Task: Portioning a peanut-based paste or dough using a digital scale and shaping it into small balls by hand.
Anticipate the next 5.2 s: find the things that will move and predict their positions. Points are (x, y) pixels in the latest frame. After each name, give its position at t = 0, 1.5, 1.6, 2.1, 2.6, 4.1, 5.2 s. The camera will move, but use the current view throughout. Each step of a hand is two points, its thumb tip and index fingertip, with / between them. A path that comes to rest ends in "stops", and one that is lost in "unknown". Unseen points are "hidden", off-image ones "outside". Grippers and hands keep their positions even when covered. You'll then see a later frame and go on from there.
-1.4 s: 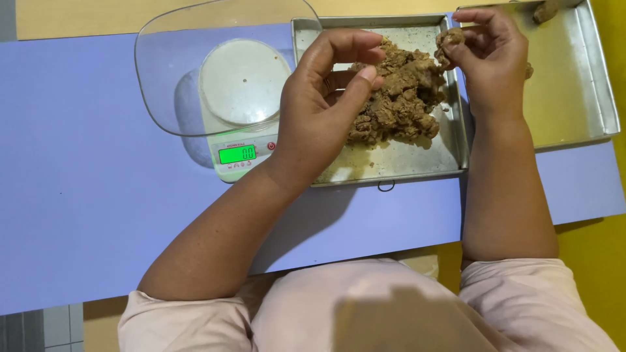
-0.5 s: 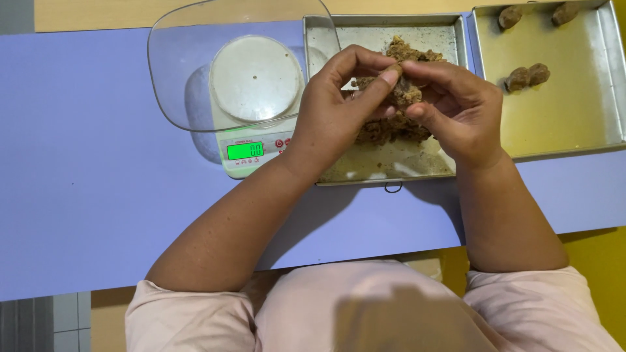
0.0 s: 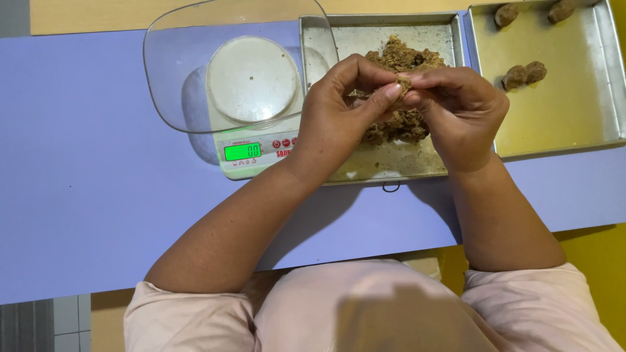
small brown dough ball: (403, 86) (400, 84) (402, 84) (399, 91) (253, 72) hidden (247, 86)
left hand: (400, 90)/(391, 87) (402, 87)/(392, 76) (395, 82)/(386, 77) (409, 96)/(388, 93) (232, 78)/(246, 76) (261, 62)/(248, 55) (327, 65)/(356, 38)
right hand: (406, 92)/(418, 84) (412, 102)/(415, 71) (406, 108)/(433, 58) (410, 114)/(414, 89) (438, 59)/(438, 45) (408, 73)/(405, 67) (410, 63)/(408, 58)

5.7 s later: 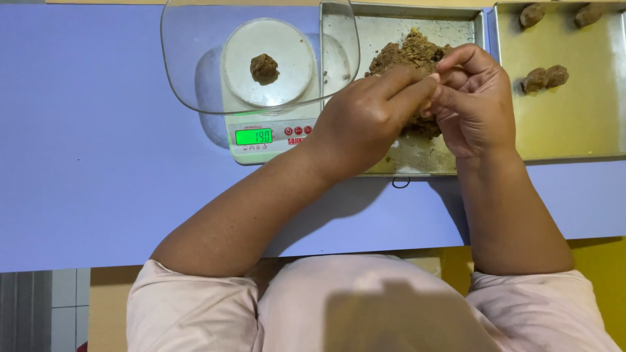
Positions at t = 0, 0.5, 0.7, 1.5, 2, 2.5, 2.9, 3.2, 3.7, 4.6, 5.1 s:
left hand: (418, 97)/(431, 81) (211, 64)/(219, 46) (219, 62)/(236, 40) (261, 5)/(239, 14) outside/(245, 19) outside/(239, 24) outside/(241, 34) outside/(246, 25) outside/(249, 30) (222, 74)/(229, 77) (265, 62)/(243, 71)
right hand: (430, 89)/(443, 70) (441, 59)/(443, 50) (441, 59)/(445, 50) (443, 57)/(447, 48) (442, 58)/(446, 49) (443, 56)/(447, 47) (443, 56)/(447, 48) (443, 59)/(437, 52) (398, 127)/(394, 95) (397, 109)/(396, 92) (397, 108)/(396, 92)

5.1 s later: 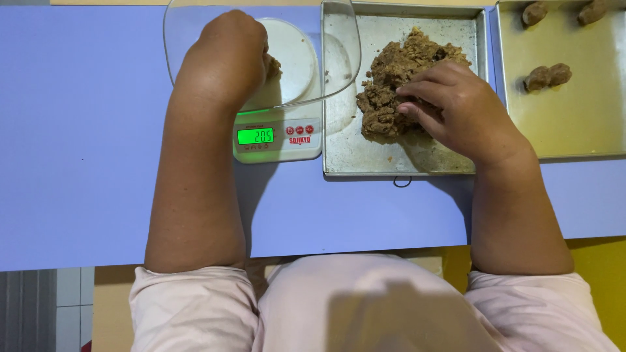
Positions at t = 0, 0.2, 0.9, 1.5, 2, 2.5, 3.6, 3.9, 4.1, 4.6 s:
small brown dough ball: (270, 67) (274, 66) (424, 85) (427, 76) (426, 88) (430, 81) (423, 90) (593, 13) (556, 3) (556, 3)
left hand: (268, 61)/(246, 71) (260, 71)/(251, 73) (419, 87)/(412, 58) (428, 85)/(422, 68) (433, 94)/(425, 78) (428, 90)/(429, 65) (432, 94)/(425, 71) (379, 37)/(374, 4) (342, 10)/outside outside
right hand: (401, 107)/(399, 91) (400, 107)/(399, 90) (422, 102)/(436, 82) (419, 88)/(445, 61) (436, 94)/(438, 75) (427, 92)/(441, 79) (421, 97)/(434, 68) (584, 17)/outside (552, 20)/outside (394, 130)/(387, 67)

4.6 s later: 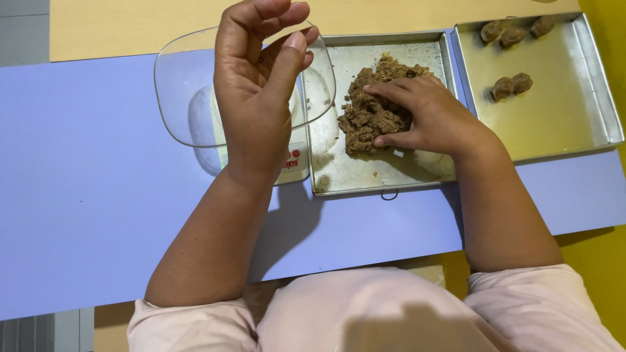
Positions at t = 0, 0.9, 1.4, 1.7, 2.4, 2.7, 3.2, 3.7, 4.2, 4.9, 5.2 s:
square metal tray with hanging ring: (381, 113) (383, 115) (383, 116) (383, 116) (385, 118) (385, 117) (383, 120) (384, 125) (384, 125) (379, 133) (377, 131)
white digital scale with clear bowl: (257, 112) (257, 112) (257, 112) (254, 33) (255, 3) outside outside outside outside outside outside
pile of crumbly brown dough: (389, 106) (387, 111) (389, 111) (388, 110) (390, 114) (390, 114) (390, 118) (392, 123) (391, 123) (387, 129) (385, 126)
left hand: (296, 40)/(283, 14) (139, 64)/(72, 22) (260, 152)/(230, 111) (258, 130)/(236, 98) (252, 91)/(232, 61) (252, 77)/(234, 44) (266, 54)/(255, 19) (279, 39)/(276, 15) (301, 41)/(296, 9) (356, 40)/(362, 12) (352, 37)/(355, 12)
right hand: (378, 146)/(365, 90) (383, 151)/(366, 102) (384, 154)/(367, 103) (383, 152)/(366, 104) (383, 153)/(367, 107) (382, 152)/(366, 106) (382, 154)/(367, 108) (384, 155)/(368, 110) (380, 153)/(366, 108) (375, 158)/(364, 111) (383, 161)/(365, 107)

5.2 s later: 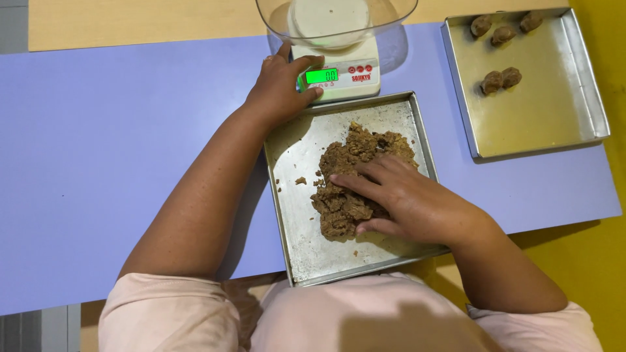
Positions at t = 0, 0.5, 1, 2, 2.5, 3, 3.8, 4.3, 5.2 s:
square metal tray with hanging ring: (353, 188) (355, 187) (355, 187) (355, 187) (355, 187) (355, 187) (359, 185) (351, 186) (302, 211)
white digital scale with clear bowl: (332, 33) (330, 32) (329, 32) (332, 37) (331, 38) (327, 40) (337, 38) (381, 64) (456, 110)
pile of crumbly brown dough: (361, 181) (365, 181) (365, 181) (365, 181) (365, 181) (365, 181) (366, 181) (359, 185) (311, 206)
left hand: (318, 90)/(320, 63) (312, 89)/(315, 62) (303, 92)/(298, 75) (285, 35)/(262, 16) (295, 74)/(282, 52) (308, 79)/(290, 60) (263, 141)/(280, 117) (276, 127)/(282, 119) (208, 154)/(231, 133)
right hand: (357, 233)/(333, 179) (395, 114)/(386, 86) (386, 100)/(376, 92) (383, 60)/(386, 22) (383, 71)/(383, 49) (371, 85)/(372, 57) (379, 76)/(370, 61) unknown

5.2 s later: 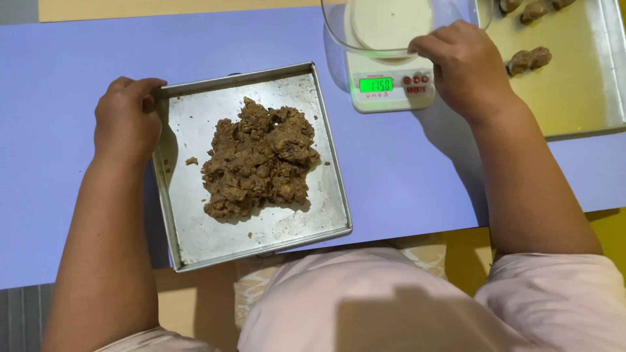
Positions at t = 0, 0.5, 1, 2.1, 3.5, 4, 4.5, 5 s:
square metal tray with hanging ring: (250, 164) (245, 170) (264, 138) (289, 133) (273, 133) stops
white digital scale with clear bowl: (391, 39) (401, 76) (400, 76) (404, 70) stops
pile of crumbly brown dough: (259, 159) (254, 164) (273, 131) (295, 128) stops
small lump of brown dough: hidden hidden hidden hidden (308, 116) (316, 129) (347, 92) (293, 102)
left hand: (137, 106)/(163, 84) (147, 97)/(161, 92) (158, 79)/(165, 71) (251, 41)/(228, 15) (306, 66)/(302, 45) (305, 64)/(309, 50) (334, 86)/(343, 58) (266, 78)/(290, 55)
right hand: (445, 54)/(417, 50) (455, 102)/(429, 94) (453, 103)/(427, 91) (432, 60)/(427, 56) (324, 128)/(316, 128) (336, 123)/(321, 119) (358, 88)/(343, 76) (301, 104)/(282, 84)

